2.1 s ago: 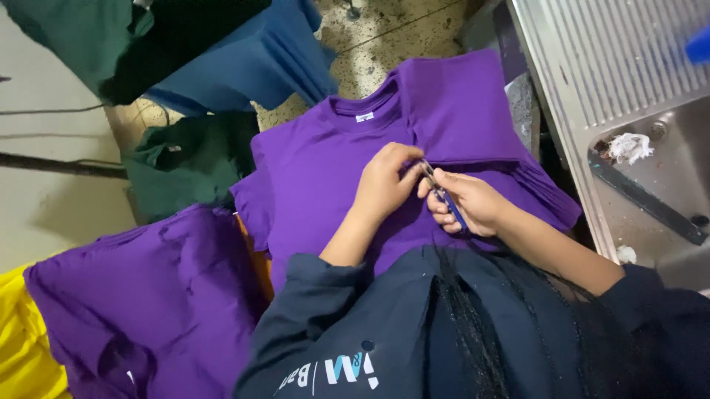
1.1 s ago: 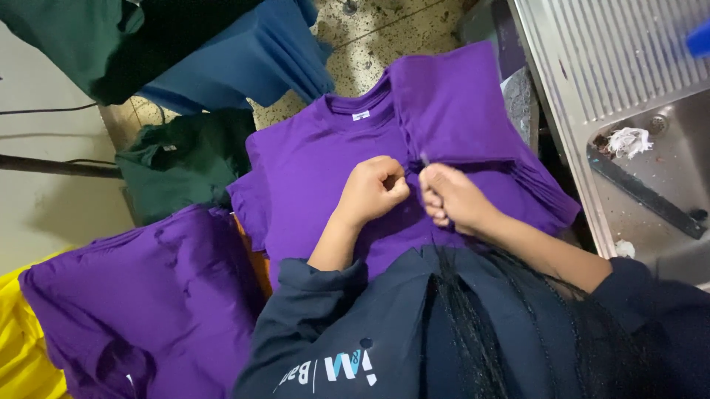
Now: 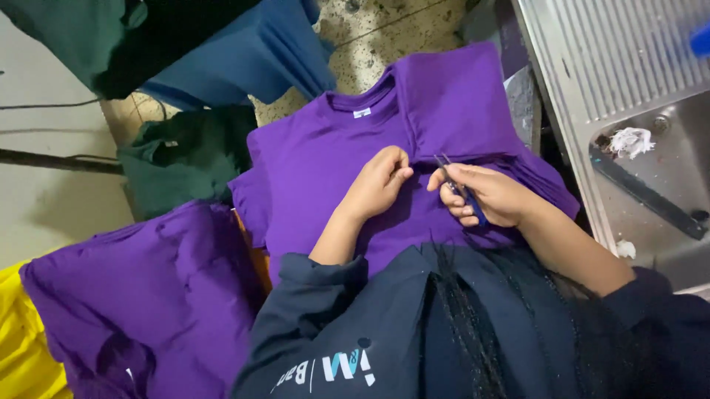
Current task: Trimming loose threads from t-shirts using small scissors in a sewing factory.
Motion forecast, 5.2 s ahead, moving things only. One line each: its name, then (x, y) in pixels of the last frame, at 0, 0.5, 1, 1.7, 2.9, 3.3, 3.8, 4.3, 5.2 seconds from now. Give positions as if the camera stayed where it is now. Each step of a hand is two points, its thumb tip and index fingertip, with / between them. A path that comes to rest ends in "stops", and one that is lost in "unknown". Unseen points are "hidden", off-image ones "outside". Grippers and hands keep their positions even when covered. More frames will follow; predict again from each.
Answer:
blue-handled thread snips: (460, 190) (465, 190) (436, 195) (448, 177) (439, 196) (450, 202) (450, 193) (438, 192) (437, 189)
left hand: (412, 170)/(405, 168) (402, 157)/(405, 159) (410, 169)/(411, 177) (404, 166)/(406, 171) (404, 168)/(402, 169) (401, 168)/(396, 170) (391, 168)/(391, 162) (390, 171)/(395, 174) (392, 172)/(397, 176)
right hand: (452, 166)/(433, 182) (452, 167)/(435, 188) (428, 167)/(415, 184) (440, 163)/(432, 179) (430, 177)/(416, 183) (429, 185)/(421, 196) (431, 173)/(422, 184) (428, 166)/(415, 176) (426, 169)/(418, 177)

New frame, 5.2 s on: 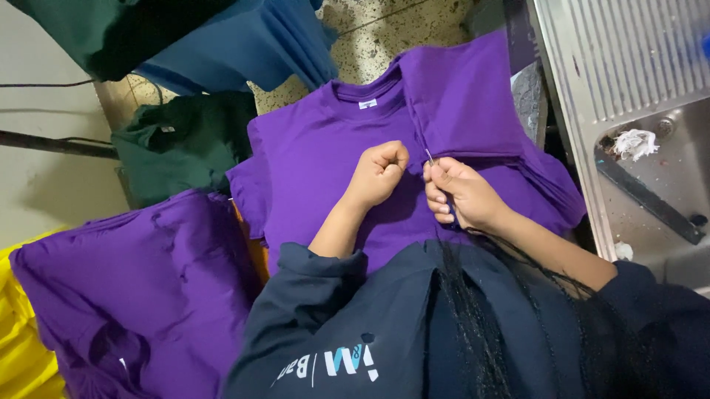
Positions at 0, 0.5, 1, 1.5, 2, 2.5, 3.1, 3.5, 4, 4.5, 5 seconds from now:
blue-handled thread snips: (442, 186) (470, 168) (446, 149) (539, 170) (438, 193) (475, 148) (647, 134) (451, 163) (468, 154) (461, 158) (456, 162)
left hand: (396, 168)/(401, 172) (388, 161)/(396, 162) (429, 164)/(416, 160) (409, 165)/(410, 172) (410, 161)/(411, 169) (395, 155)/(398, 158) (430, 167)/(424, 155) (415, 159)/(422, 148) (428, 149)/(430, 143) (434, 155)/(433, 163) (435, 175)/(424, 169)
right hand: (431, 165)/(423, 174) (460, 149)/(456, 150) (434, 161)/(437, 138) (555, 129)/(540, 137) (428, 162)/(416, 179) (454, 144)/(458, 142) (671, 95)/(696, 101) (450, 164)/(448, 156) (450, 153)/(455, 152) (450, 159)/(452, 155) (453, 163)/(452, 160)

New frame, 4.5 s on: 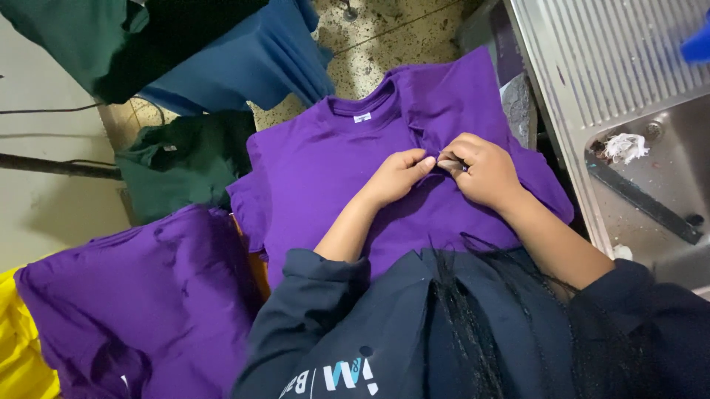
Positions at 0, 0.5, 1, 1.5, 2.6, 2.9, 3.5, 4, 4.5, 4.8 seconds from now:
blue-handled thread snips: (454, 163) (449, 168) (446, 166) (462, 162) (435, 206) (428, 204) (427, 195) (440, 160) (444, 160) (448, 158)
left hand: (428, 162)/(428, 170) (430, 181)/(419, 175) (417, 153)/(414, 156) (412, 174)/(413, 176) (400, 175)/(395, 181) (401, 175)/(397, 183) (406, 174)/(400, 184) (382, 164)/(373, 172) (425, 163)/(419, 159) (387, 139)/(393, 147)
right hand: (443, 164)/(446, 161) (447, 169)/(446, 166) (450, 168)/(449, 167) (442, 164)/(446, 163) (417, 180)/(410, 199) (411, 178)/(405, 196) (414, 173)/(412, 192) (419, 179)/(431, 144) (432, 167)/(431, 161) (431, 166)/(432, 157)

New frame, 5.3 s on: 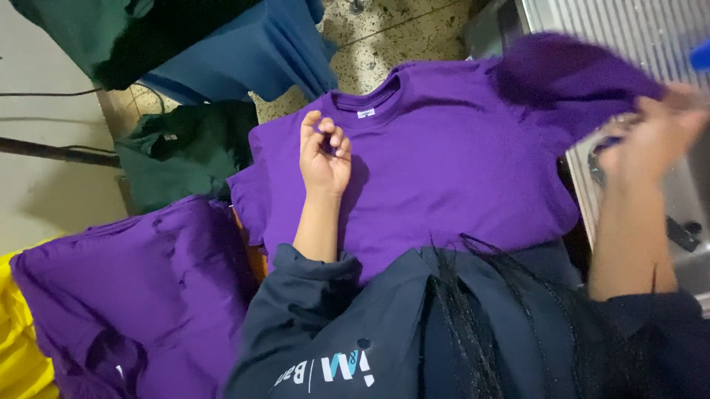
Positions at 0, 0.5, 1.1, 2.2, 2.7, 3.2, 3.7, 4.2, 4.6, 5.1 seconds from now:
blue-handled thread snips: (616, 140) (557, 149) (519, 155) (260, 298) hidden hidden hidden (497, 77) (506, 73) (523, 38)
stack of purple t-shirts: (413, 166) (407, 169) (416, 164) (365, 193) outside (379, 108) (409, 178) (398, 180) (390, 182) (392, 186)
left hand: (328, 135)/(315, 119) (288, 106)/(241, 83) (413, 76)/(419, 55) (247, 302)/(258, 293) (324, 195)/(356, 186) (238, 237)/(205, 214) (252, 276)/(244, 245) (275, 179)/(262, 185) (266, 164)/(256, 186) (238, 161)/(243, 164)
right hand: (629, 107)/(650, 94) (505, 127)/(497, 114) (508, 162)/(509, 155) (273, 307)/(269, 291) unknown

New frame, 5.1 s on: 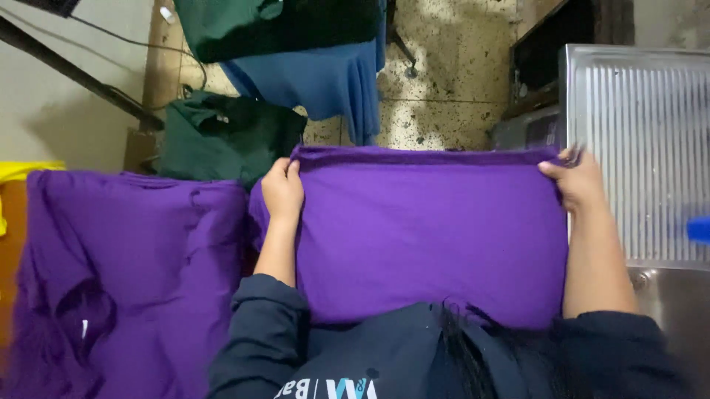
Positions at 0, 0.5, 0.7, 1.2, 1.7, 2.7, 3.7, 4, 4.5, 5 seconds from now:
blue-handled thread snips: (575, 155) (543, 170) (548, 167) (543, 198) (516, 260) (537, 251) (612, 258) (620, 252) (610, 244) (587, 269)
stack of purple t-shirts: (424, 235) (420, 233) (414, 230) (430, 233) (446, 235) (440, 230) (453, 235) (452, 231) (455, 242) (451, 233)
left hand: (296, 162)/(297, 166) (298, 175)/(295, 174) (356, 197)/(354, 174) (459, 214)/(458, 179) (477, 249)/(482, 234) (491, 250)/(493, 237) (295, 188)/(302, 178) (301, 214)/(296, 209) (320, 250)/(328, 213) (512, 241)/(505, 247)
right hand: (540, 166)/(560, 158) (521, 176)/(534, 174) (521, 174)/(531, 176) (524, 195)/(520, 187) (506, 251)/(503, 245) (530, 226)/(533, 229) (610, 230)/(592, 238) (618, 226)/(610, 227) (601, 245)/(591, 240) (580, 283)/(577, 253)

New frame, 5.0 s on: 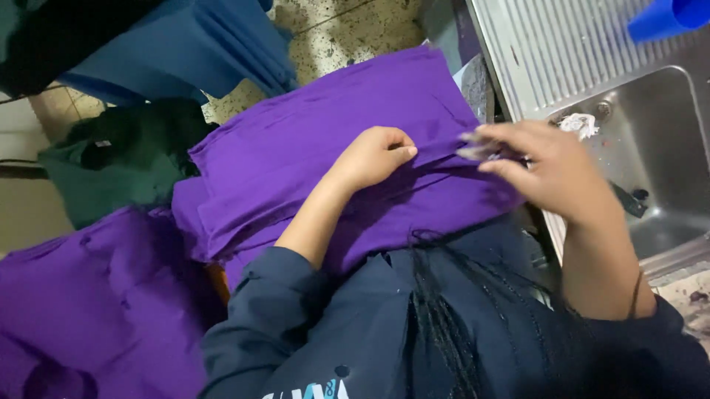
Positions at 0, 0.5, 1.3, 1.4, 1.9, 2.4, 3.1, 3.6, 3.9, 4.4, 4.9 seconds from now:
blue-handled thread snips: (488, 147) (511, 136) (521, 140) (521, 141) (525, 141) (518, 143) (507, 149) (500, 149) stops
stack of purple t-shirts: (349, 168) (347, 159) (355, 151) (356, 150) (359, 147) (355, 146) (349, 148) (345, 150) (342, 150) (338, 152) (336, 153)
left hand: (414, 149)/(411, 158) (469, 130)/(473, 127) (468, 139)/(487, 123) (469, 139)/(489, 125) (471, 139)/(492, 124) (469, 141)/(493, 126) (465, 141)/(489, 129) (462, 142)/(486, 129) (460, 143)/(484, 129) (454, 146)/(466, 134) (451, 145)/(464, 138)
right hand: (486, 167)/(474, 134) (487, 145)/(495, 131) (516, 154)/(523, 127) (517, 154)/(523, 127) (519, 156)/(525, 128) (514, 155)/(520, 131) (507, 156)/(514, 140) (501, 159)/(508, 138) (493, 159)/(500, 141) (495, 160)/(502, 141) (502, 157)/(507, 145)

